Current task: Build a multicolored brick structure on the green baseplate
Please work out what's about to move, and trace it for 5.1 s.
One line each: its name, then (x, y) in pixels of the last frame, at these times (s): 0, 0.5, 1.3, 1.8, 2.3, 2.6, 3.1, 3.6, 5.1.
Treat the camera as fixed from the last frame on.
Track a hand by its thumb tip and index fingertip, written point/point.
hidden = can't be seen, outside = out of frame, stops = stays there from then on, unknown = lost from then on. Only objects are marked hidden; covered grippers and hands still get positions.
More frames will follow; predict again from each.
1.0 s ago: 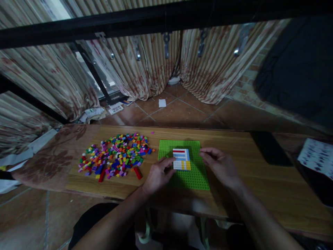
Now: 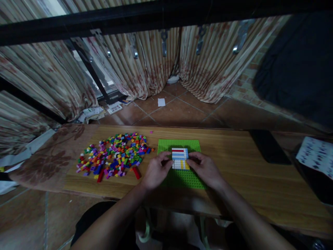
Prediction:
long red brick: (136, 172) (136, 172) (136, 172) (136, 172) (136, 172) (136, 172) (136, 172) (138, 171) (183, 148)
left hand: (173, 162)/(172, 155) (174, 161)/(170, 154) (173, 153)/(172, 147) (164, 151)/(169, 148) (136, 144)/(146, 145) (108, 138)/(120, 136) (91, 138)/(99, 136) (99, 139)/(106, 136) (178, 148)/(183, 145)
right hand: (188, 160)/(186, 157) (187, 160)/(186, 157) (178, 171)/(177, 153) (174, 169)/(175, 149) (162, 155)/(166, 140) (161, 151)/(162, 141) (135, 175)/(139, 170) (138, 173)/(141, 166) (188, 151)/(182, 140)

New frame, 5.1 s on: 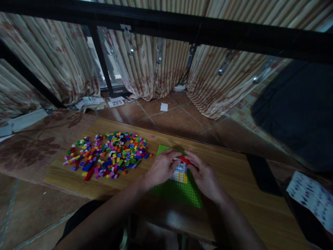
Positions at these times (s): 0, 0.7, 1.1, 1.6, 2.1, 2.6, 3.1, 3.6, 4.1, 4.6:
left hand: (180, 160)/(184, 157) (178, 159)/(181, 159) (176, 159)/(179, 159) (174, 157)/(179, 159) (173, 155)/(178, 157) (178, 159)/(180, 162) (178, 160)/(181, 162) (174, 152)/(176, 160) (167, 147)/(168, 158) (154, 157)/(158, 162)
right hand: (188, 164)/(184, 152) (190, 161)/(186, 154) (189, 161)/(185, 155) (189, 161)/(184, 156) (188, 162)/(185, 157) (189, 164)/(186, 158) (189, 164)/(185, 158) (193, 160)/(189, 153) (190, 163)/(190, 157) (108, 185)/(107, 178)

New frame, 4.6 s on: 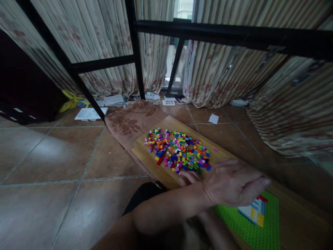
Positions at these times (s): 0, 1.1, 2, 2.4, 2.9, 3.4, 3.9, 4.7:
long red brick: (161, 160) hidden (255, 204) (255, 193) (253, 191) (254, 192) (257, 193) (257, 194)
left hand: (269, 183)/(256, 186) (254, 190)/(253, 190) (258, 206)/(260, 205) (250, 185)/(253, 179) (253, 186)/(254, 185) (254, 187)/(255, 189) (254, 186)/(256, 190) (248, 181)/(252, 182)
right hand: (175, 175)/(175, 169) (240, 199)/(234, 189) (277, 217)/(266, 209) (276, 206)/(266, 200) (270, 202)/(261, 198) (271, 199)/(264, 194) (271, 198)/(265, 195) (278, 199)/(267, 196)

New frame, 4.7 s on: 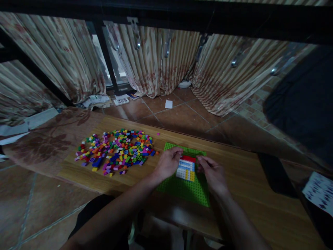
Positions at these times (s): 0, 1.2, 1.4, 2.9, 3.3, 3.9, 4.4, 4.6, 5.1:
dark blue brick: (97, 162) (97, 162) (97, 162) (98, 161) (110, 159) (138, 154) (178, 164) (179, 165) (177, 156)
left hand: (180, 152)/(185, 152) (180, 181)/(169, 180) (175, 175)/(166, 177) (131, 143)/(138, 157) (134, 144)/(140, 158) (139, 151)/(143, 141) (177, 177)/(181, 162) (182, 172)/(184, 162) (180, 162)/(180, 152)
right hand: (198, 157)/(196, 158) (123, 176)/(124, 170) (111, 178)/(109, 171) (98, 161)/(97, 164) unknown

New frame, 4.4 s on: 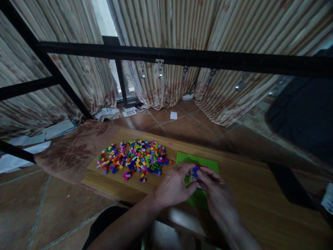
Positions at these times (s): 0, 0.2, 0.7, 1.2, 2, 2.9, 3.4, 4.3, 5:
dark blue brick: (196, 172) (197, 172) (192, 164) (195, 166) (195, 166) (195, 167) (195, 168) (190, 167) (189, 160)
left hand: (196, 183)/(198, 169) (200, 179)/(201, 170) (195, 170)/(194, 161) (197, 172)/(196, 162) (195, 164)/(196, 163) (196, 164)/(197, 166) (195, 165)/(197, 167) (187, 171)/(192, 165) (188, 165)/(192, 159)
right hand: (198, 171)/(200, 169) (198, 172)/(199, 170) (224, 167)/(221, 167) (218, 168)/(213, 168) (216, 168)/(212, 167) (208, 171)/(206, 169) (210, 172)/(209, 169) (215, 171)/(213, 169) (218, 167)/(215, 166)

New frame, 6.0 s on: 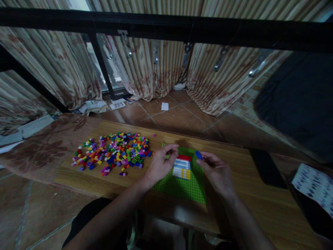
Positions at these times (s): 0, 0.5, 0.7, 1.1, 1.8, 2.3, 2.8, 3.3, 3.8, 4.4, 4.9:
dark blue brick: (199, 155) (183, 159) (179, 155) (174, 153) (177, 156) (177, 157) (178, 159) stops
left hand: (176, 153)/(180, 148) (183, 162)/(188, 157) (178, 157)/(182, 154) (173, 155)/(173, 154) (178, 162)/(176, 156) (173, 156)/(175, 153) (177, 155)/(180, 155) stops
right hand: (197, 160)/(197, 155) (187, 164)/(183, 158) (188, 161)/(186, 154) (196, 159)/(192, 156) (190, 160)/(187, 154) (192, 160)/(188, 155) (190, 161)/(187, 156) (188, 163)/(185, 157) (188, 163)/(185, 156) (188, 162)/(185, 157) (182, 167)/(178, 161)

